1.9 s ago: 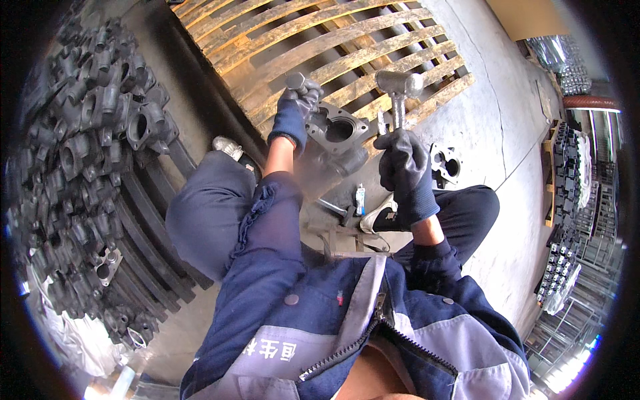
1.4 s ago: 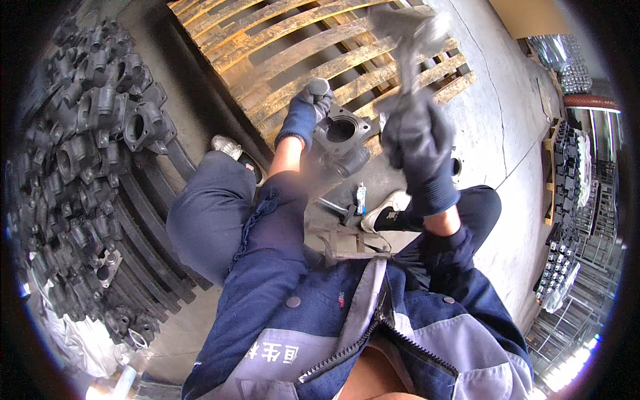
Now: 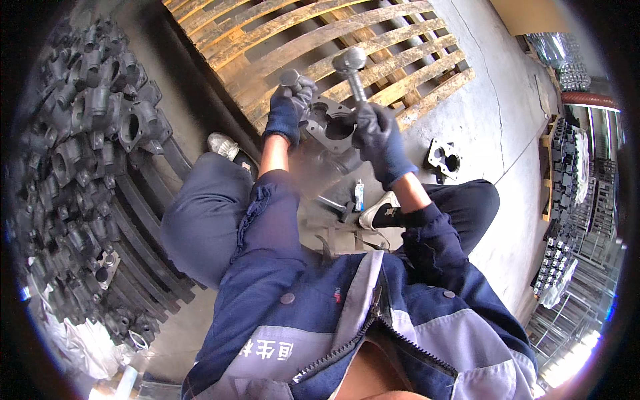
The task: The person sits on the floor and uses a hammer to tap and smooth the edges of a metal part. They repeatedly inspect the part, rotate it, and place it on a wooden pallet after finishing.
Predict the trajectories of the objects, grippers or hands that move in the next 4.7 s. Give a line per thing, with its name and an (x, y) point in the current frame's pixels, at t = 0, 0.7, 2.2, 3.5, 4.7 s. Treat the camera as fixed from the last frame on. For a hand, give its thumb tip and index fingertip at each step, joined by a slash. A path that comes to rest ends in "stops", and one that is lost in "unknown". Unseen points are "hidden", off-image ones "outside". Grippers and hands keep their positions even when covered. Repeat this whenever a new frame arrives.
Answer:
metal hammer: (353, 76) (435, 37) (531, 61) (519, 68) (388, 103)
steel punch: (293, 84) (323, 100) (318, 92) (329, 99) (316, 86)
left hand: (308, 87)/(304, 88) (319, 101)/(324, 95) (312, 87)/(311, 86) (333, 104)/(329, 96) (314, 79)/(322, 83)
right hand: (362, 103)/(352, 119) (427, 90)/(403, 82) (434, 92)/(400, 70) (469, 98)/(439, 76) (404, 143)/(380, 144)

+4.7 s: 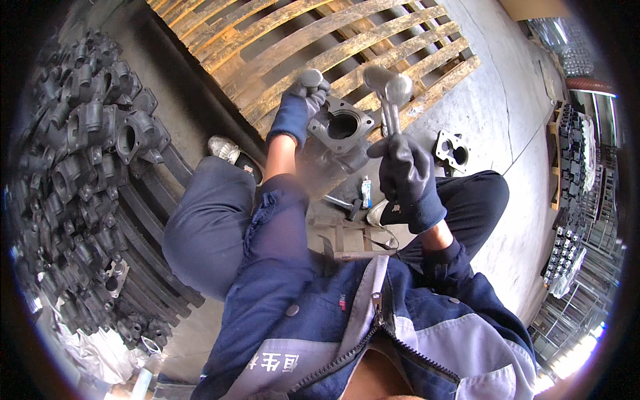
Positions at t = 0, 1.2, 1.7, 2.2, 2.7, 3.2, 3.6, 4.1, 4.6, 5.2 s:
metal hammer: (389, 102) (375, 82) (390, 50) (350, 72) (454, 134) (416, 151) (418, 151) (414, 153) (409, 149) (350, 96)
steel punch: (313, 83) (312, 83) (314, 83) (300, 82) (280, 82) (308, 98) (301, 98) (297, 97) (302, 95) hidden
left hand: (310, 76)/(319, 80) (311, 86)/(315, 83) (315, 84)/(325, 85) (322, 89)/(329, 86) (293, 80)/(297, 76) (323, 104)/(325, 99) (318, 104)/(321, 99) (313, 100)/(316, 99) (320, 106)/(323, 100) (326, 98)/(337, 96)
right hand: (408, 147)/(382, 146) (387, 123)/(368, 137) (408, 104)/(382, 117) (357, 108)/(349, 120) (436, 162)/(424, 168) (406, 178)/(399, 187) (407, 179)/(401, 188) (403, 180)/(398, 190) (401, 177)/(395, 188) (362, 131)/(353, 140)

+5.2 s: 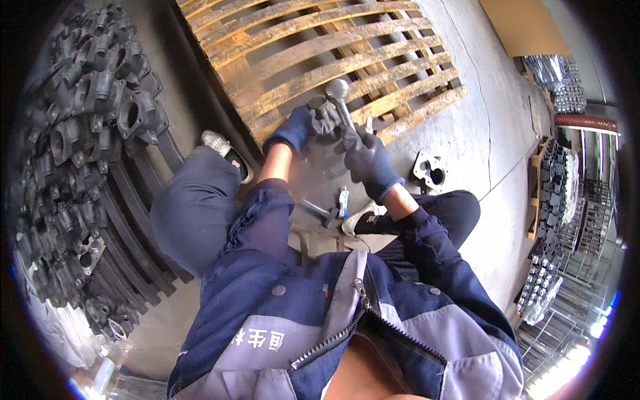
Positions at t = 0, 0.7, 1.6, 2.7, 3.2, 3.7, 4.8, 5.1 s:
metal hammer: (341, 106) (368, 179) stops
dark flanged metal casting: (328, 145) (328, 145) (335, 148) (330, 145) (356, 157) (340, 159) (325, 154) (326, 152)
left hand: (319, 107)/(329, 106) (335, 151)/(339, 150) (340, 187)/(343, 176) (334, 182)/(324, 163) (353, 153)/(350, 149) (291, 161)/(278, 152) (285, 166)/(280, 163) (291, 165)/(288, 163)
right hand: (347, 137)/(338, 144) (362, 189)/(365, 189) (343, 193)/(337, 199) (353, 176)/(338, 175) (357, 155)/(349, 155) (325, 181)/(322, 174) (336, 183)/(331, 186) (334, 176)/(335, 185)

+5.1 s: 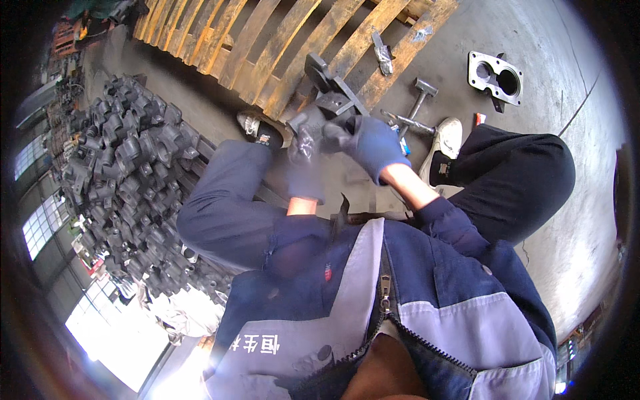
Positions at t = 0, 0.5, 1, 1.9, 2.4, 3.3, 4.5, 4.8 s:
dark flanged metal casting: (328, 102) (330, 106) (338, 100) outside stops
dark flanged metal casting: hidden hidden hidden hidden hidden (174, 227) (150, 110) (305, 76)
left hand: (302, 128)/(308, 122) (303, 125)/(310, 121) (305, 109)/(305, 111) (190, 79)/(189, 84) (275, 240)/(278, 236) (172, 230)/(173, 231) (112, 136)/(128, 109) (295, 81)/(293, 71)
right hand: (340, 128)/(356, 134) (345, 155)/(356, 162) (530, 72)/(524, 67) (490, 76)/(491, 90) (480, 95)/(480, 114) (471, 71)/(484, 83) (446, 38)/(437, 40) (451, 39)/(446, 46)

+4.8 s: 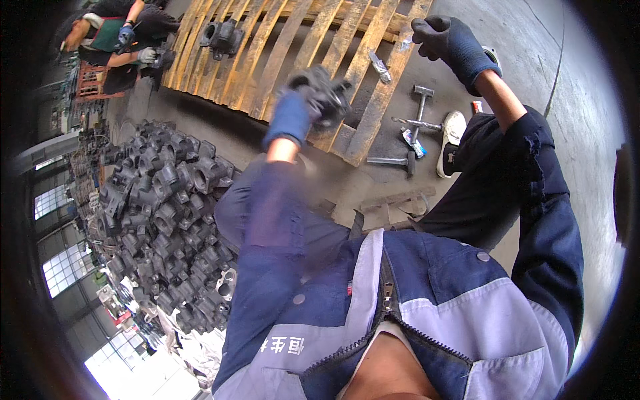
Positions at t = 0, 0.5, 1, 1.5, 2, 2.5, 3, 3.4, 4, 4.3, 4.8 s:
dark flanged metal casting: (320, 97) (332, 115) (338, 126) (337, 125) (335, 110) (336, 114) (336, 115) (336, 114) (338, 107) stops
small flat scraper blade: (379, 66) (379, 66) (379, 66) (379, 66) (379, 61) (423, 54) (411, 50) (408, 52) (354, 81) (341, 85) (343, 83)
left hand: (312, 102)/(309, 94) (315, 120)/(312, 117) (308, 124)/(315, 130) (298, 116)/(300, 126) (309, 108)/(310, 113) (307, 102)/(307, 103) (304, 105)/(302, 104) (306, 102)/(304, 102) stops
right hand: (412, 25)/(414, 36) (393, 99)/(395, 98) (363, 115)/(371, 122) (391, 100)/(397, 103) (384, 69)/(391, 69) (428, 62)/(431, 63) (421, 61)/(421, 61) (417, 64)/(417, 63) (368, 86)/(360, 83) (358, 91)/(352, 87) (359, 88)/(356, 89)

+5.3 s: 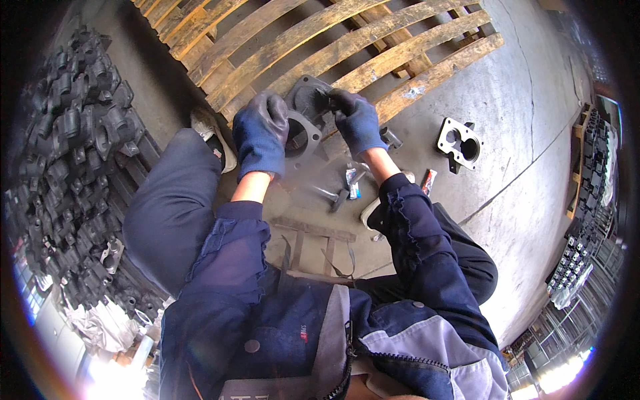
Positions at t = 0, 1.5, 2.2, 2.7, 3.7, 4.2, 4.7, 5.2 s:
dark flanged metal casting: (303, 120) (306, 120) (304, 120) (304, 119) (301, 124) (298, 128) (289, 134) (293, 126)
small flat scraper blade: (324, 92) (337, 105) (330, 101) (335, 95) (389, 95) (375, 91) (380, 100) (380, 100)
left hand: (279, 98)/(272, 97) (278, 97)/(272, 97) (277, 99)/(272, 98) (278, 98)/(271, 98) (281, 96)/(275, 98) (284, 95)/(279, 102) (155, 51)/(172, 50) (255, 105)/(248, 113)
right hand: (337, 110)/(333, 96) (347, 119)/(343, 117) (352, 117)/(339, 105) (354, 112)/(341, 97) (396, 111)/(396, 98) (382, 104)/(387, 91) (425, 132)/(414, 120) (324, 127)/(314, 140)

